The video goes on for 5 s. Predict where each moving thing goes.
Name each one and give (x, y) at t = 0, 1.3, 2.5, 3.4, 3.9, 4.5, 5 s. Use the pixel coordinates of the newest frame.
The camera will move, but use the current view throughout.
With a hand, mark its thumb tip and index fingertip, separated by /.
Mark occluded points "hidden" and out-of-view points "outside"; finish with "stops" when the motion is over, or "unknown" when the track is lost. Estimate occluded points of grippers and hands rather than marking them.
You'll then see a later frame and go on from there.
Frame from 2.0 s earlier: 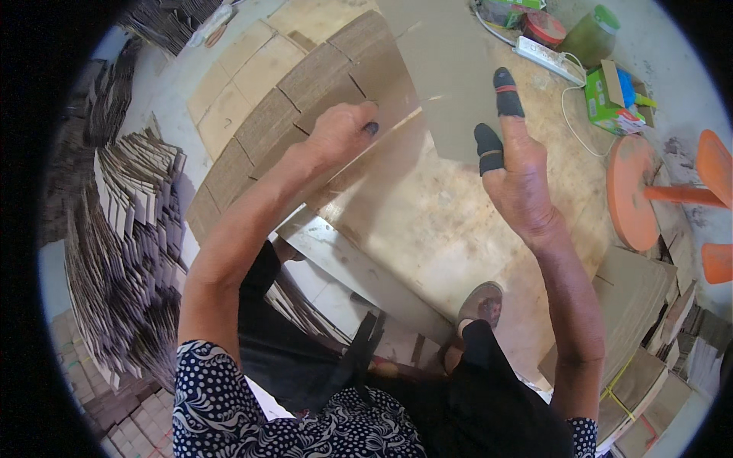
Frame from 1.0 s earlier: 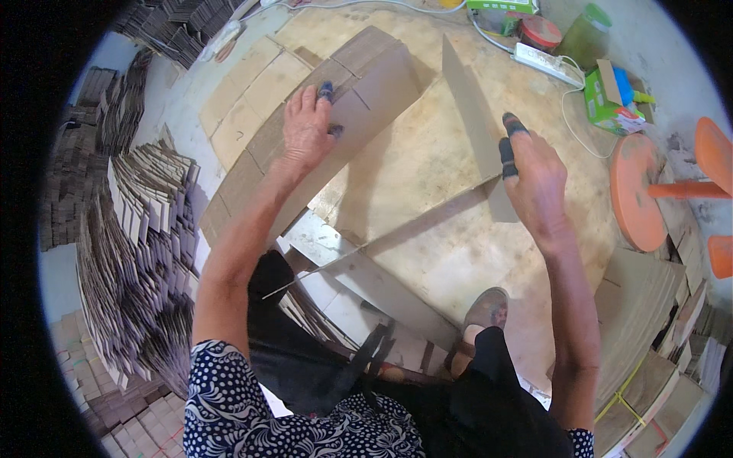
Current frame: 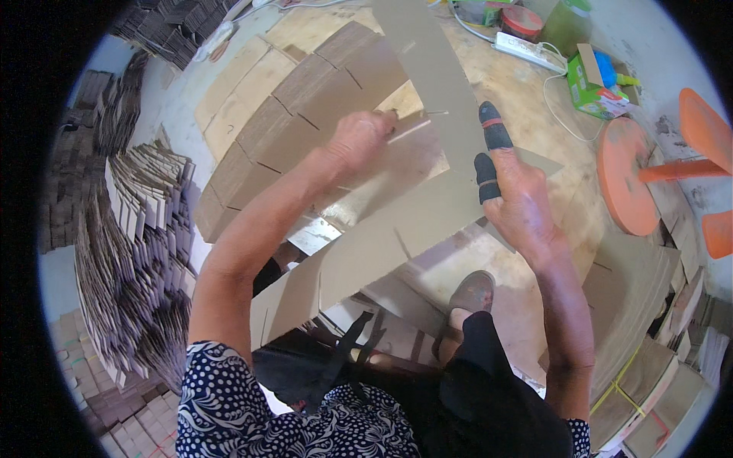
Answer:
short slotted cardboard strip: (443, 97) (473, 141) (463, 145) (539, 112) stops
long slotted cardboard strip: (378, 246) (396, 239) (419, 260) (470, 240) (470, 249) (423, 272) (421, 275)
long slotted cardboard strip: (332, 183) (386, 207) (400, 224) (442, 221) (364, 266) stops
long slotted cardboard strip: hidden (331, 156) (350, 158) (389, 133) stops
short slotted cardboard strip: hidden hidden hidden (624, 303) (645, 278) (406, 211) (392, 219)
left hand: (380, 135)/(383, 129) (342, 150)/(339, 144) (388, 130)/(400, 123) (368, 302)/(372, 278) (367, 292)/(375, 283) (375, 290)/(380, 287) (376, 297)/(383, 285)
right hand: (491, 188)/(490, 116) (496, 190)/(495, 137) (493, 192)/(477, 153) (596, 306)/(616, 290) (584, 344)/(609, 337) (497, 293)/(502, 247) (474, 299)/(470, 248)

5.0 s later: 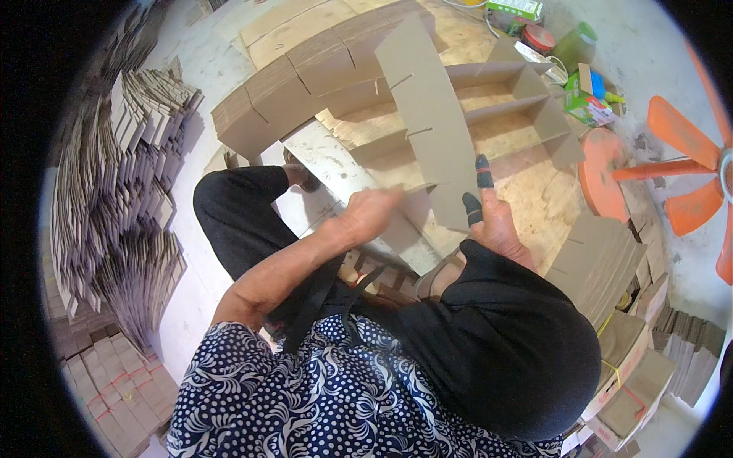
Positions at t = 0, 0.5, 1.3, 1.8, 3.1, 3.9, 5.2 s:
long slotted cardboard strip: (433, 185) (486, 161) (486, 161) (486, 161) (435, 191) (427, 187) (452, 183)
long slotted cardboard strip: (401, 140) (459, 120) (414, 158) stops
long slotted cardboard strip: (378, 92) (378, 92) (436, 87) (424, 91) (393, 110) stops
short slotted cardboard strip: (429, 120) (419, 119) (411, 111) (410, 129) (354, 153) stops
short slotted cardboard strip: hidden hidden hidden hidden (525, 128) (435, 103) (413, 130)
short slotted cardboard strip: hidden hidden hidden hidden (473, 107) (491, 85) (499, 129)
left hand: (384, 206)/(393, 195) (363, 161)/(374, 148) (362, 111)/(365, 107) (370, 111)/(371, 106) (397, 208)/(398, 200) (405, 206)/(406, 201) (413, 203)/(421, 187)
right hand: (475, 217)/(480, 166) (471, 215)/(464, 186) (462, 212)/(457, 174) (445, 214)/(441, 193) (565, 142)/(559, 143) (491, 138)/(476, 107) (531, 138)/(536, 131)

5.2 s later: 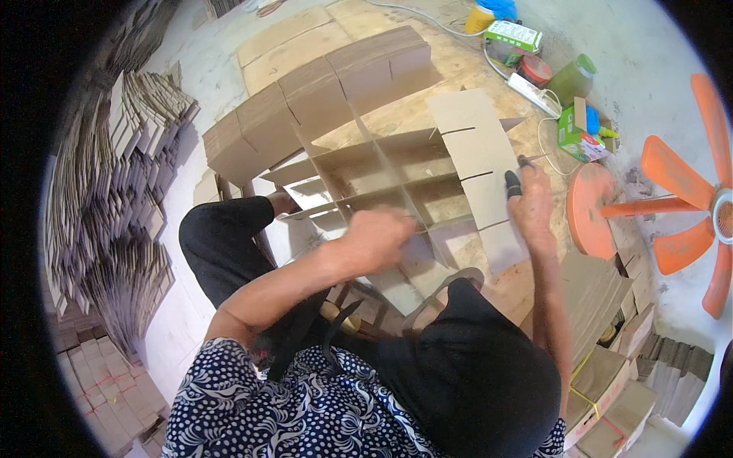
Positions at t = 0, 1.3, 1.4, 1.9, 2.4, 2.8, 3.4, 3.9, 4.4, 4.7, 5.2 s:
short slotted cardboard strip: (525, 136) (525, 136) (525, 136) (525, 136) (525, 136) (508, 171) hidden hidden hidden hidden hidden
long slotted cardboard strip: (429, 231) (454, 221) (453, 221) (453, 227) (451, 236) (436, 246) (434, 216) (152, 165) hidden hidden hidden
long slotted cardboard strip: (376, 151) (376, 151) (376, 151) (376, 151) (376, 151) (396, 162) hidden hidden hidden hidden hidden
short slotted cardboard strip: (332, 192) (332, 192) (332, 192) (332, 192) (332, 192) (335, 209) hidden hidden hidden hidden hidden
short slotted cardboard strip: (392, 177) (392, 177) (392, 177) (392, 177) (392, 177) (401, 197) hidden hidden hidden hidden hidden
short slotted cardboard strip: (481, 172) (482, 152) (481, 152) (454, 159) (441, 166) (446, 173) hidden hidden hidden hidden hidden
short slotted cardboard strip: hidden hidden hidden hidden hidden hidden (569, 315) (550, 254) (518, 184) (478, 84) (430, 49)
long slotted cardboard strip: hidden hidden hidden hidden hidden hidden hidden hidden hidden (344, 103) (337, 123)
left hand: (390, 249)/(399, 232) (431, 236)/(439, 226) (429, 236)/(436, 227) (432, 241)/(435, 233) (430, 246)/(433, 238) (335, 306)/(371, 272) (354, 186)/(359, 189) (155, 260)/(149, 245) (288, 116)/(292, 97) (356, 77)/(358, 64) (372, 102)/(373, 98)
right hand: (513, 181)/(519, 173) (517, 161)/(515, 152) (519, 165)/(516, 153) (480, 193)/(475, 183) (470, 204)/(465, 200) (457, 190)/(457, 175) (527, 341)/(539, 336) (549, 352)/(565, 346) (526, 235)/(549, 218) (499, 149)/(520, 116) (451, 117)/(461, 72)

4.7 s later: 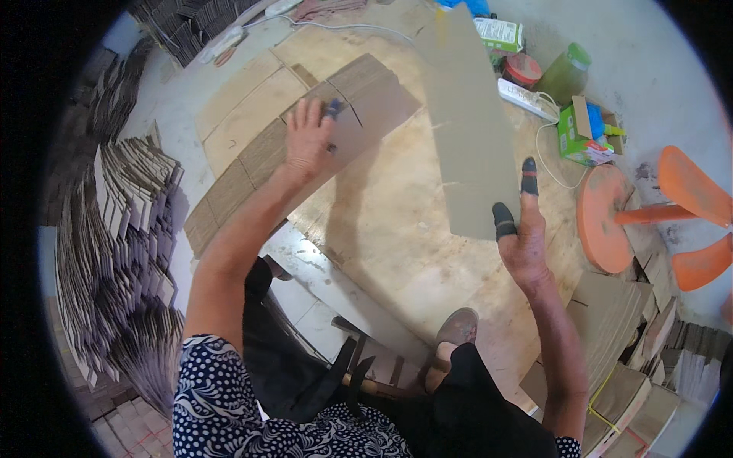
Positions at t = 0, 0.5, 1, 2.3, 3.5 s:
short slotted cardboard strip: (470, 126) (401, 95) (440, 119) (443, 137) (469, 178)
long slotted cardboard strip: (321, 166) (318, 192) (351, 225) (375, 263) (398, 265)
long slotted cardboard strip: hidden hidden hidden (336, 202) (364, 238)
left hand: (329, 131)/(326, 117) (352, 158)/(352, 152) (411, 193)/(417, 181) (383, 171)/(387, 165) (430, 210)/(434, 200)
right hand: (503, 208)/(526, 165) (442, 181)/(445, 122) (471, 199)/(475, 152) (484, 229)/(486, 171) (495, 237)/(496, 188)

